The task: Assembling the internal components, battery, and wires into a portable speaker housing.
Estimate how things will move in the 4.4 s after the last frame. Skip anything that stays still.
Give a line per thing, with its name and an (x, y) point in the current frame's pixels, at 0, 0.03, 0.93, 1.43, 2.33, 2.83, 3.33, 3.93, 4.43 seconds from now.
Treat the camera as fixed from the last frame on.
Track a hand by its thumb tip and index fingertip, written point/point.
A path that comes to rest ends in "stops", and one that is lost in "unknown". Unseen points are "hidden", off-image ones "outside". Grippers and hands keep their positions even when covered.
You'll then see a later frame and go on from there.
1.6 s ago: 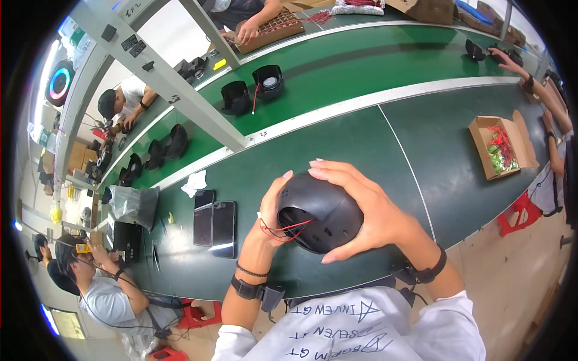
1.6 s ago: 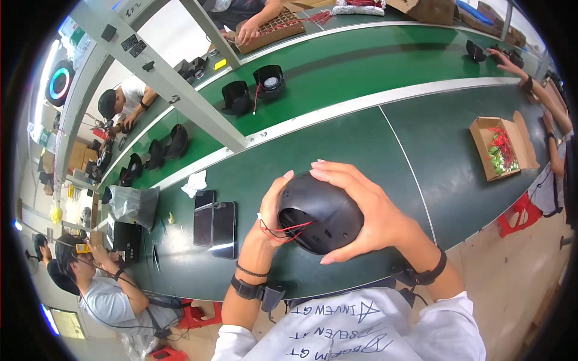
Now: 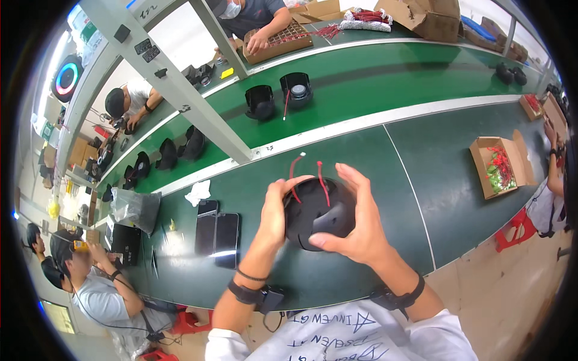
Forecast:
round black speaker housing with red wires: (319, 213) (318, 217) (331, 194) (323, 199) (321, 217) (322, 201) (386, 64) stops
black half shell with speaker driver: (296, 89) (296, 89) (296, 89) (296, 89) (296, 89) (296, 89) (296, 89) (365, 128) (359, 194)
left hand: (277, 176)/(310, 178) (286, 174)/(314, 183) (315, 151)/(323, 160) (315, 157)/(321, 163) (280, 209)/(298, 188) (267, 186)/(305, 162) (360, 92)/(330, 99) (324, 155)/(330, 146) (326, 190)/(328, 178)
right hand: (310, 239)/(347, 166) (308, 240)/(345, 166) (420, 86)/(404, 146) (375, 61)/(373, 128) (318, 261)/(360, 184) (318, 257)/(359, 172) (377, 87)/(413, 72) (466, 111)/(468, 107) (482, 157)/(479, 152)

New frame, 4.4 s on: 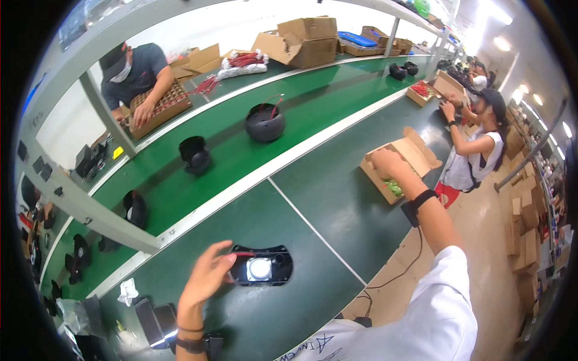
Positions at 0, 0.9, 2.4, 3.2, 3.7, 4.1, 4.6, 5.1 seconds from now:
black half shell with speaker driver: (260, 266) (247, 263) (188, 169) stops
black half shell with speaker driver: (134, 209) (134, 209) (134, 209) (151, 189) (198, 250) (223, 272) stops
green battery with red lead: hidden (256, 264) (193, 175) stops
left hand: (235, 259)/(233, 244) (272, 276)/(229, 242) (201, 194)/(169, 194) (152, 195)/(131, 200) (223, 255)/(182, 236) (249, 277)/(208, 251) (247, 283)/(206, 253) (252, 288)/(212, 257)
right hand: (378, 167)/(374, 163) (267, 268)/(262, 251) (334, 235)/(333, 219) (376, 175)/(378, 174) (404, 168)/(396, 152) (423, 122)/(421, 110) (240, 275)/(234, 263) (241, 286)/(238, 281)

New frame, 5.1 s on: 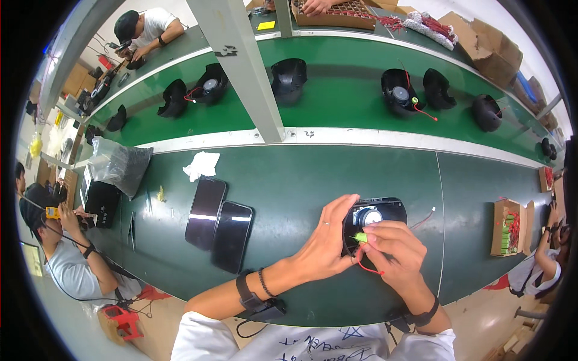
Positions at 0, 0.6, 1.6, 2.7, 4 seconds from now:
black half shell with speaker driver: (374, 222) (364, 228) (351, 223) (355, 223) (354, 217)
green battery with red lead: (361, 237) (353, 232) (339, 230) (344, 228) (337, 221)
left hand: (358, 249)/(354, 195) (355, 246)/(358, 192) (328, 242)/(321, 219) (347, 254)/(343, 245) (314, 249)/(298, 217)
right hand: (362, 244)/(368, 239) (368, 245)/(375, 192) (354, 245)/(363, 196) (355, 245)/(370, 194) (339, 233)/(358, 193)

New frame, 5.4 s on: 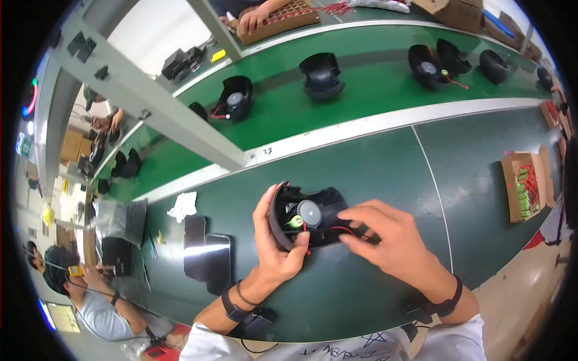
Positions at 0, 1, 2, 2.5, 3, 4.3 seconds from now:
black half shell with speaker driver: (308, 217) (264, 206) (287, 222) (310, 219) (315, 201) (319, 218)
empty black half shell: (322, 77) (322, 77) (336, 135) (350, 212) (354, 204) (359, 216)
green battery with red lead: (295, 222) (252, 193) (301, 191) hidden hidden hidden
left hand: (306, 230)/(271, 185) (255, 200)/(260, 191) (297, 198)/(288, 188) (322, 190)/(319, 173) (334, 205)/(338, 179) (321, 195)/(342, 181)
right hand: (344, 243)/(340, 214) (305, 257)/(307, 255) (357, 174)/(347, 127) (348, 193)/(339, 167) (363, 204)/(349, 178) (371, 199)/(354, 182)

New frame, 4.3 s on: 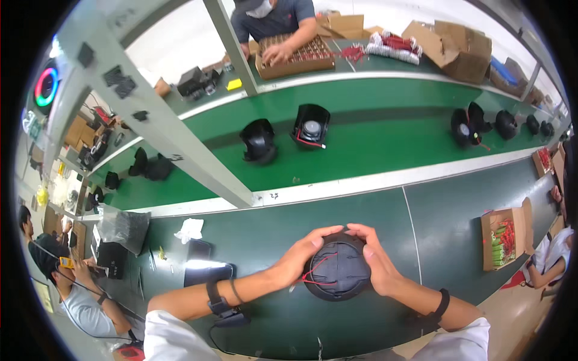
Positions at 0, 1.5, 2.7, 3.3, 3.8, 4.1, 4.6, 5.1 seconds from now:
black half shell with speaker driver: (322, 266) (342, 244) (435, 121) stops
empty black half shell: (353, 265) (371, 234) (449, 124) stops
black half shell with speaker driver: (312, 126) (312, 126) (347, 265) (357, 276) (357, 278) (356, 277) (356, 277) (359, 271)
green battery with red lead: hidden hidden hidden (527, 222) (348, 286) (343, 286) (341, 286) (342, 275)
left hand: (322, 241)/(341, 228) (314, 204)/(337, 191) (344, 241)/(346, 211) (344, 285)/(334, 238) (350, 293)/(345, 244) (350, 294)/(345, 245) (348, 295)/(345, 247) (353, 278)/(353, 241)
right hand: (364, 250)/(351, 232) (334, 284)/(395, 210) (493, 237)/(495, 231) (515, 235)/(524, 222) (351, 292)/(356, 278) (345, 296)/(349, 291) (346, 304)/(343, 288) (360, 288)/(364, 248)

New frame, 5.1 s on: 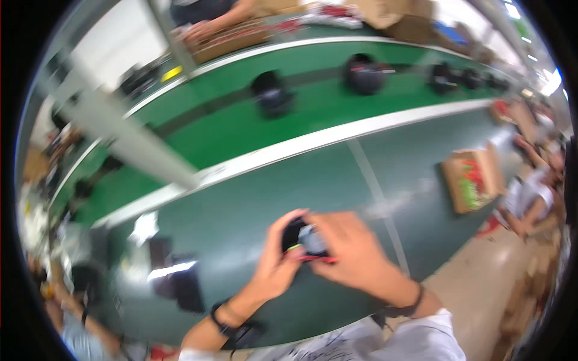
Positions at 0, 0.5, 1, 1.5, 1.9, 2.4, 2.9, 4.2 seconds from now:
black half shell with speaker driver: (307, 239) (277, 239) (260, 237) (283, 237) (285, 234) (293, 236) (293, 229) (255, 228)
green battery with red lead: (294, 249) (250, 245) (260, 241) (270, 237) (274, 235) (283, 234) (285, 224) (265, 242)
left hand: (306, 249)/(296, 212) (248, 273)/(251, 227) (237, 258)/(236, 249) (261, 257)/(257, 253) (283, 258)/(278, 258) (282, 255)/(281, 249) (280, 251)/(251, 212) (275, 240)/(233, 216)
right hand: (318, 259)/(309, 216) (262, 256)/(270, 221) (254, 233)/(263, 208) (289, 250)/(290, 208) (291, 248)/(294, 206) (291, 250)/(296, 203) (288, 239)/(298, 200) (293, 236)/(293, 238)

